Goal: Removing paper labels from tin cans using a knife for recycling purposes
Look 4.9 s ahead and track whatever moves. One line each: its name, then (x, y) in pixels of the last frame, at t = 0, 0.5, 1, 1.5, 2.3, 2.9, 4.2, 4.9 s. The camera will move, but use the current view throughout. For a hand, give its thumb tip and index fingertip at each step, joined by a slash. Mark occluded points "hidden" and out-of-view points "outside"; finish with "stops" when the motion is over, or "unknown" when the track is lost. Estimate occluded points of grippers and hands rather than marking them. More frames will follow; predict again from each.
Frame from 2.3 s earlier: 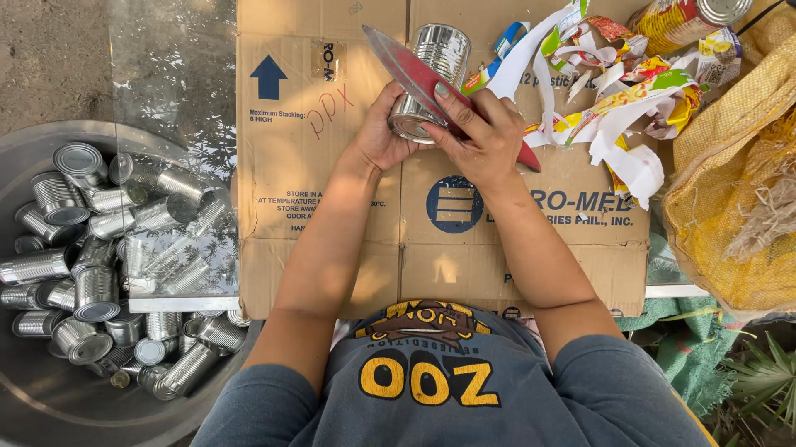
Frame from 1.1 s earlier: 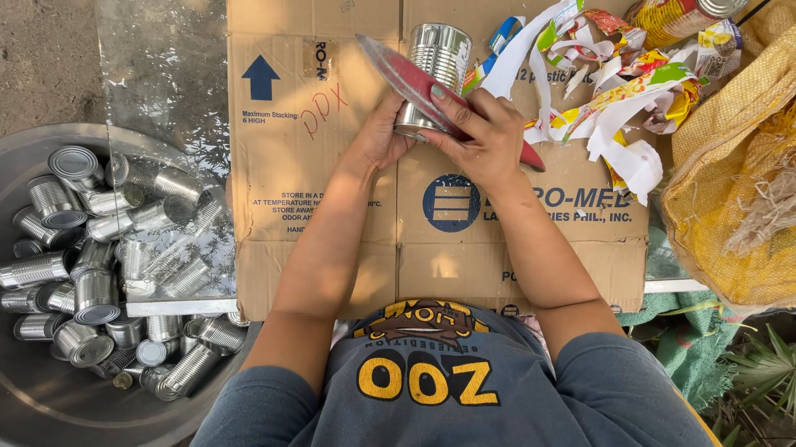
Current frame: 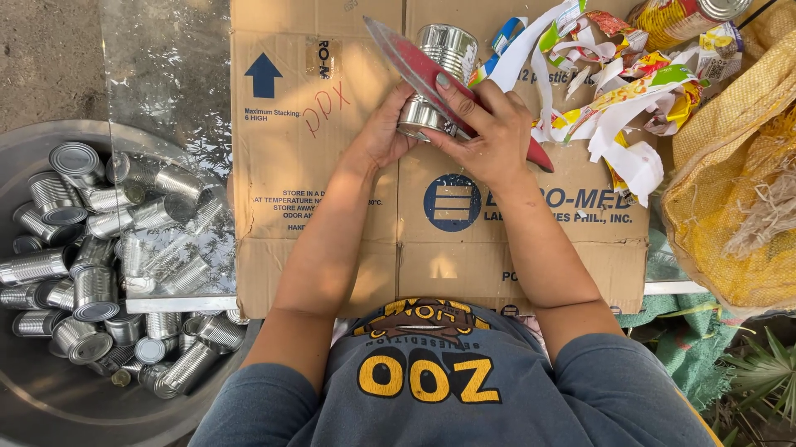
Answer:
bare ribbed tin can: (437, 82) (438, 85) (440, 84) (424, 80) (428, 88) (428, 97) (434, 96) (430, 89)
red kitchen knife: (455, 96) (457, 98) (464, 103) (459, 81) (459, 69) (448, 74) (449, 71) (450, 81)
left hand: (413, 84)/(435, 85) (416, 86)/(436, 84) (418, 86)/(439, 85) (392, 77)/(422, 74) (403, 87)/(430, 83) (406, 88)/(425, 89) (412, 83)/(432, 83) (404, 77)/(425, 78)
right hand: (421, 131)/(439, 80) (424, 131)/(439, 81) (429, 133)/(437, 85) (420, 141)/(450, 72) (456, 97)/(450, 59) (467, 94)/(434, 65) (471, 89)/(445, 56) (458, 96)/(435, 71)

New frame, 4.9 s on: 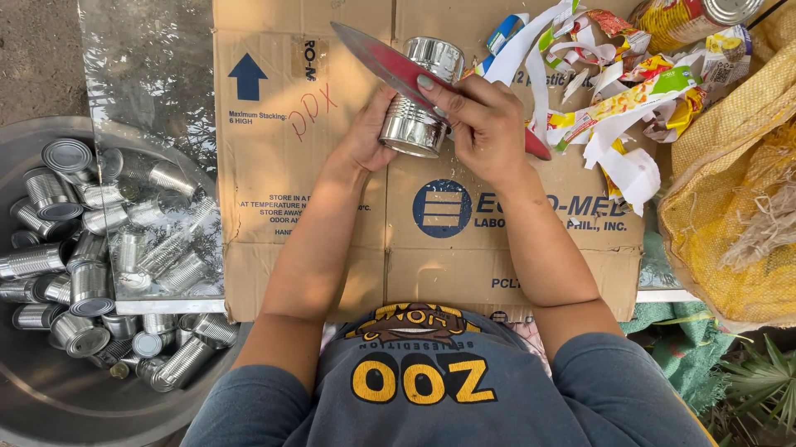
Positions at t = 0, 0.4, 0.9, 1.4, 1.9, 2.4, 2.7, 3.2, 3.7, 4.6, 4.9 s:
red kitchen knife: (438, 93) (455, 76) (444, 89) (449, 80) (456, 83) (449, 92) (449, 91) (449, 86) (458, 89) (456, 95) (468, 78)
left hand: (395, 85)/(416, 84) (396, 81)/(424, 79) (394, 81)/(421, 85) (400, 82)/(423, 78) (395, 83)/(421, 82) (398, 83)/(423, 85) (395, 82)/(421, 82) (407, 85)/(423, 71) (407, 84)/(422, 74) (404, 82)/(420, 79) (399, 76)/(423, 67)
right hand: (447, 108)/(422, 84) (466, 96)/(443, 64) (457, 109)/(425, 81) (468, 101)/(448, 65) (469, 102)/(442, 76) (464, 109)/(430, 83) (462, 111)/(427, 81) (473, 101)/(453, 73) (462, 101)/(439, 81) (467, 116)/(430, 86) (477, 97)/(470, 64)

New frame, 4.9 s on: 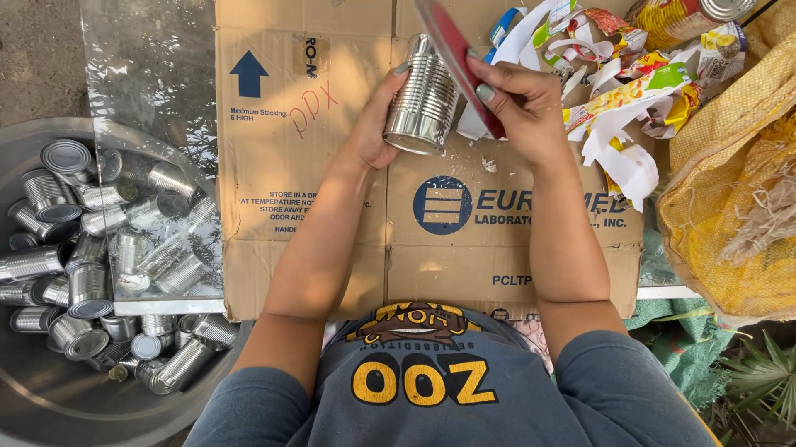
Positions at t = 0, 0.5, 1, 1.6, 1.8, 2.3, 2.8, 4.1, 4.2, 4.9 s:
bare ribbed tin can: (425, 94) (432, 96) (432, 98) (431, 99) (431, 97) (426, 92) (417, 91) (430, 102) (431, 100) (426, 112)
red kitchen knife: (470, 77) (462, 90) (463, 92) (466, 90) (463, 92) (459, 106) (449, 97) (482, 92) (467, 108) (462, 93)
left hand: (401, 75)/(424, 67) (403, 78)/(427, 74) (405, 79)/(428, 78) (404, 80)/(428, 79) (403, 79)/(428, 81) (398, 81)/(420, 71) (388, 80)/(413, 80) (407, 88)/(417, 77) (409, 90)/(417, 80) (408, 93)/(424, 68)
right hand: (479, 96)/(473, 63) (468, 104)/(446, 82) (467, 105)/(444, 84) (469, 100)/(449, 81) (471, 109)/(444, 84) (477, 115)/(450, 89) (462, 111)/(439, 87) (483, 101)/(453, 79) (470, 118)/(439, 101) (466, 105)/(447, 85)

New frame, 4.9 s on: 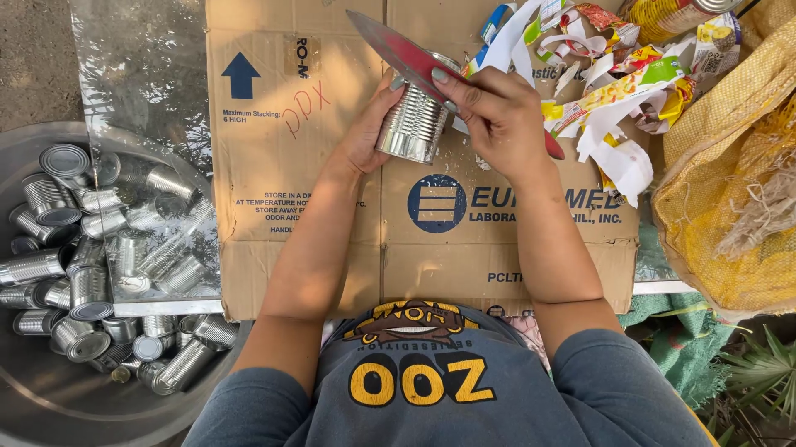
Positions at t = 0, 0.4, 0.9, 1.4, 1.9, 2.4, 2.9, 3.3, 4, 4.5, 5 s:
red kitchen knife: (453, 87) (450, 89) (459, 95) (455, 82) (485, 78) (467, 100) (456, 81) (463, 84) (470, 75) (476, 67) (457, 77)
left hand: (400, 89)/(416, 63) (399, 84)/(419, 72) (400, 86)/(422, 82) (399, 83)/(422, 87) (403, 79)/(425, 83) (406, 79)/(424, 89) (397, 76)/(421, 81) (396, 75)/(422, 83) (392, 77)/(420, 77) (395, 87)/(418, 95) (395, 88)/(420, 96)
right hand: (457, 100)/(437, 80) (459, 104)/(431, 80) (469, 111)/(426, 80) (472, 88)/(450, 61) (474, 82)/(452, 58) (466, 108)/(428, 84) (462, 95)/(433, 71) (463, 88)/(435, 71) (468, 88)/(448, 58) (487, 80)/(462, 47) (471, 94)/(443, 66)

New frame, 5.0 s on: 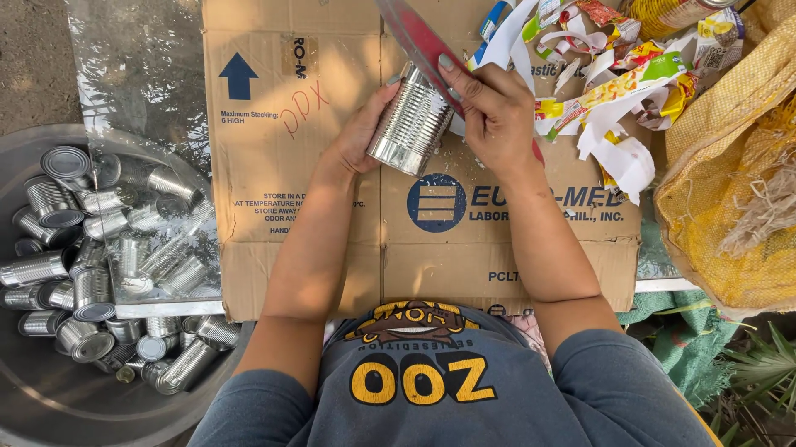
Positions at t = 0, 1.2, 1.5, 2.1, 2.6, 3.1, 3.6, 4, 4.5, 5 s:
red kitchen knife: (454, 77) (462, 75) (454, 81) (457, 78) (473, 73) (468, 75) (469, 76) (460, 72) (468, 72) (468, 75)
right hand: (468, 94)/(440, 67) (472, 85)/(444, 55) (463, 90)/(437, 62) (470, 94)/(440, 59) (482, 83)/(454, 44) (478, 85)/(447, 49) (481, 89)/(453, 49) (477, 96)/(445, 56) (481, 86)/(452, 49) (482, 91)/(451, 55)

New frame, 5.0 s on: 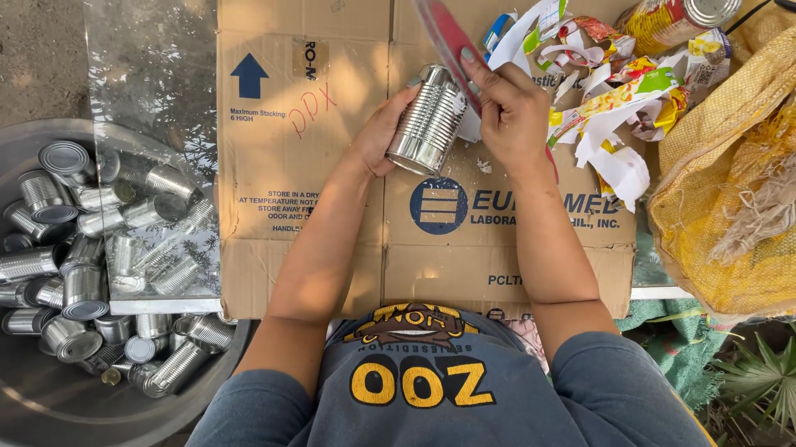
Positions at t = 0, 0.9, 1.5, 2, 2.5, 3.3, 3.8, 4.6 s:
red kitchen knife: (479, 79) (492, 83) (494, 80) (500, 95) stops
left hand: (413, 90)/(435, 99) (413, 89)/(432, 98) (404, 98)/(411, 62) (417, 108)/(410, 59) (419, 107)/(412, 57) (421, 123)/(421, 89) (420, 121)/(422, 89) (420, 116)/(424, 90)
right hand: (491, 95)/(463, 59) (492, 90)/(471, 59) (491, 95)/(498, 46) (449, 111)/(460, 65) (452, 107)/(458, 68) (461, 102)/(460, 88) (469, 94)/(468, 84) (470, 95)/(465, 86)

